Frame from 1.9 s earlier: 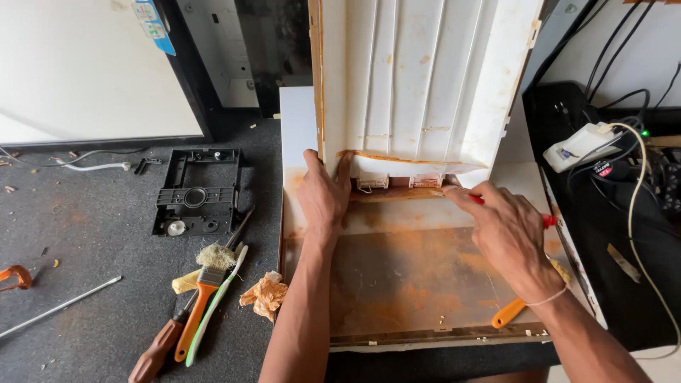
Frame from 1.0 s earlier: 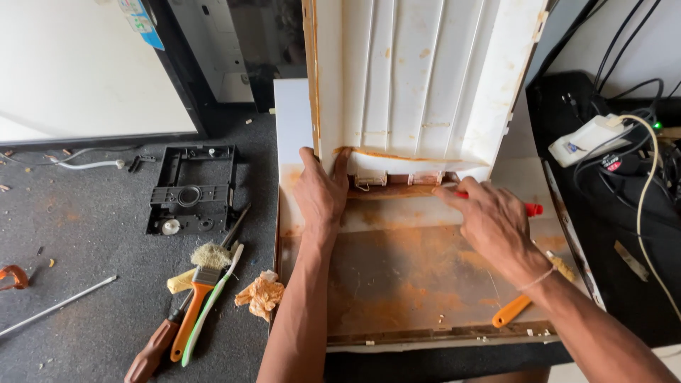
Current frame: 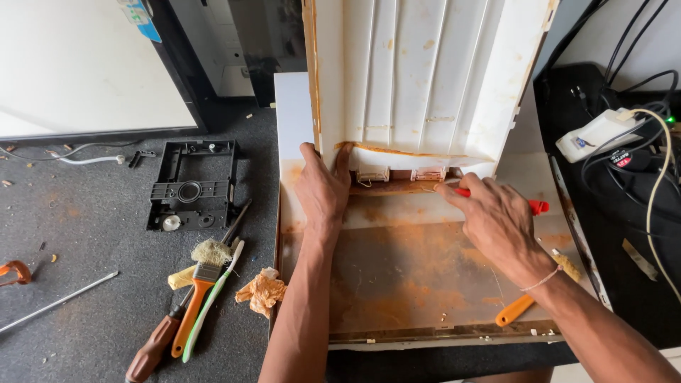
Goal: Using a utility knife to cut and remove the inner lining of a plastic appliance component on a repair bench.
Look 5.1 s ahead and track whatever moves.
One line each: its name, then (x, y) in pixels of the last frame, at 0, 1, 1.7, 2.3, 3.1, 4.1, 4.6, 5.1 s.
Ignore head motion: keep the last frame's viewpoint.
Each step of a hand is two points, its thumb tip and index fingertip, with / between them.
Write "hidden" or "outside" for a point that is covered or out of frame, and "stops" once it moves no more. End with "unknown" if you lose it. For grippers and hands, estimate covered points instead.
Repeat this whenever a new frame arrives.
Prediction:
red utility knife: (483, 197) (483, 191) (485, 192) (481, 189) (490, 196) (496, 188) (492, 197) (494, 198)
right hand: (477, 212)/(448, 193) (478, 208)/(447, 190) (477, 206)/(449, 194) (477, 203)/(442, 187) (483, 210)/(451, 198) (488, 200)/(457, 188) (483, 213)/(452, 194) (484, 212)/(455, 199)

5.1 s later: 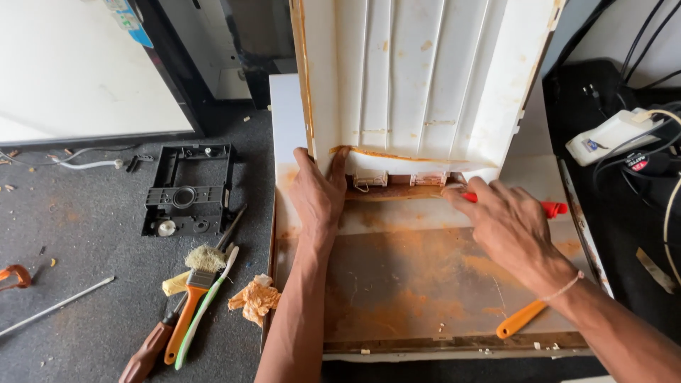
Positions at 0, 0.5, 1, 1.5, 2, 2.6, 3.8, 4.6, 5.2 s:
red utility knife: (497, 202) (499, 195) (497, 196) (498, 201) (494, 200) (512, 202) (507, 212) (507, 201) (508, 200)
right hand: (486, 216)/(457, 203) (488, 215)/(457, 192) (488, 212)/(459, 199) (490, 209)/(450, 186) (485, 220)/(457, 204) (503, 219)/(469, 198) (494, 224)/(463, 201) (495, 211)/(461, 195) (494, 215)/(465, 197)

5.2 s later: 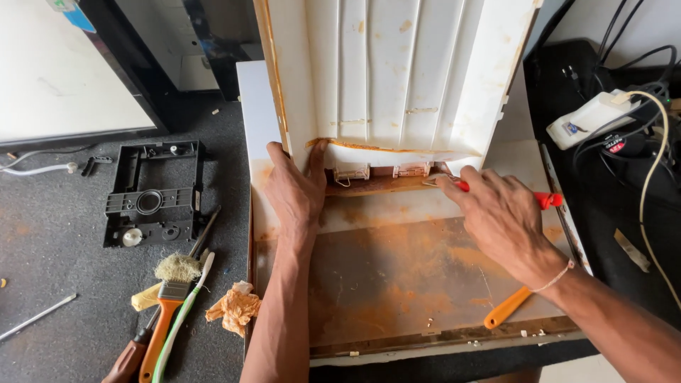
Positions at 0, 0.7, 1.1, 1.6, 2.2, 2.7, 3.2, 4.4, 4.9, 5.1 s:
red utility knife: (492, 191) (489, 194) (488, 188) (477, 194) (475, 185) (472, 184) (474, 186) (468, 185) stops
right hand: (478, 207)/(449, 189) (476, 202)/(446, 188) (473, 194)/(450, 185) (462, 200)/(438, 194) (458, 193)/(434, 183) (458, 192)/(432, 183) (460, 195)/(435, 180) (460, 202)/(428, 181) (458, 199)/(429, 191) (460, 194)/(423, 185)

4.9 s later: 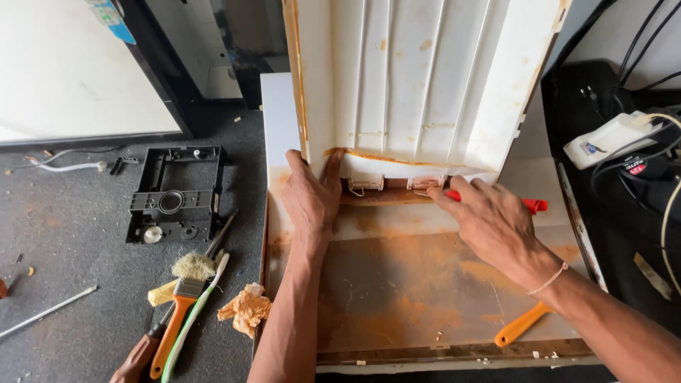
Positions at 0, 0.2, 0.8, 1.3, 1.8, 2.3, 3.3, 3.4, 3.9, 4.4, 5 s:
red utility knife: (479, 199) (476, 199) (536, 256) (553, 278) (547, 276) (529, 260) (507, 222) (508, 221) (506, 226) (522, 262) (482, 303)
wooden housing with white plastic lining: (413, 67) (413, 68) (408, 66) (402, 68) (403, 65) (410, 63) (416, 68) (417, 68) (418, 68) (412, 57) (406, 42)
right hand: (470, 213)/(442, 203) (473, 208)/(435, 197) (528, 256)/(501, 218) (537, 273)/(526, 248) (530, 268)/(527, 245) (511, 253)/(489, 214) (500, 231)/(469, 205) (501, 230)/(471, 205) (494, 238)/(465, 212) (511, 252)/(512, 217) (479, 279)/(468, 251)

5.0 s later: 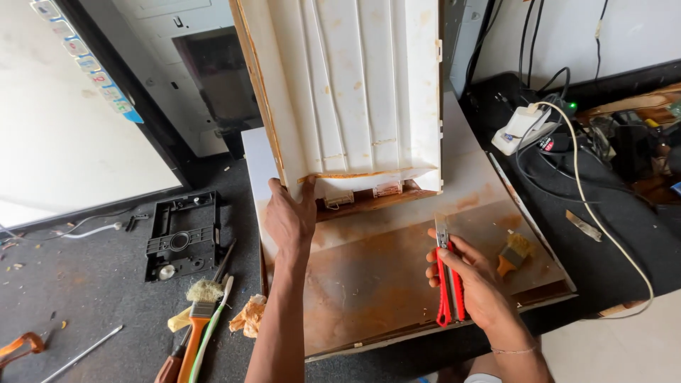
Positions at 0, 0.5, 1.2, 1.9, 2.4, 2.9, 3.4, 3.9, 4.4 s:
red utility knife: (448, 271) (471, 214) (459, 177) (468, 170) (460, 168) (459, 172) (459, 171) (458, 172) (464, 167)
wooden housing with white plastic lining: (344, 87) (349, 88) (341, 87) (341, 83) (346, 85) (348, 84) (350, 77) (349, 74) (344, 68)
left hand: (312, 177)/(286, 193) (313, 182)/(295, 200) (310, 174)/(306, 195) (306, 179)/(301, 202) (310, 182)/(304, 202) (308, 180)/(304, 202) (309, 179)/(304, 203) (308, 186)/(304, 193) (307, 185)/(304, 190)
right hand: (439, 251)/(429, 233) (452, 201)/(455, 187) (443, 171)/(446, 167) (454, 158)/(452, 156) (443, 158)/(442, 160) (444, 156)/(444, 168) (442, 154)/(444, 171) (442, 154)/(447, 174) (443, 153)/(442, 155)

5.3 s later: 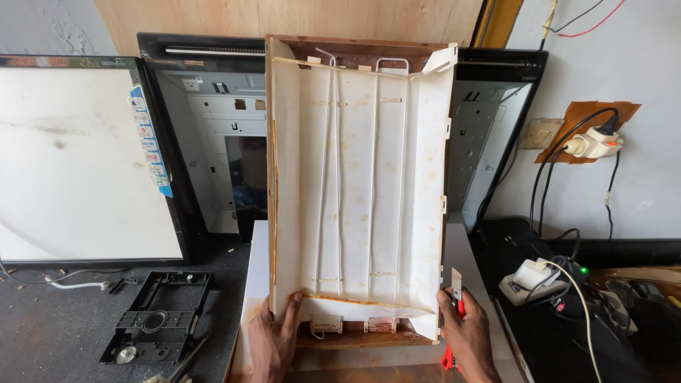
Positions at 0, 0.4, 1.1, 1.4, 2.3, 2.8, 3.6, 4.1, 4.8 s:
wooden housing with white plastic lining: (360, 196) (361, 190) (369, 191) (369, 189) (374, 192) (371, 192) (366, 191) stops
right hand: (441, 292)/(439, 300) (442, 293)/(443, 302) (445, 293)/(454, 310) (445, 292)/(454, 312) (446, 291)/(459, 319) (444, 291)/(459, 320) (443, 294)/(456, 316) stops

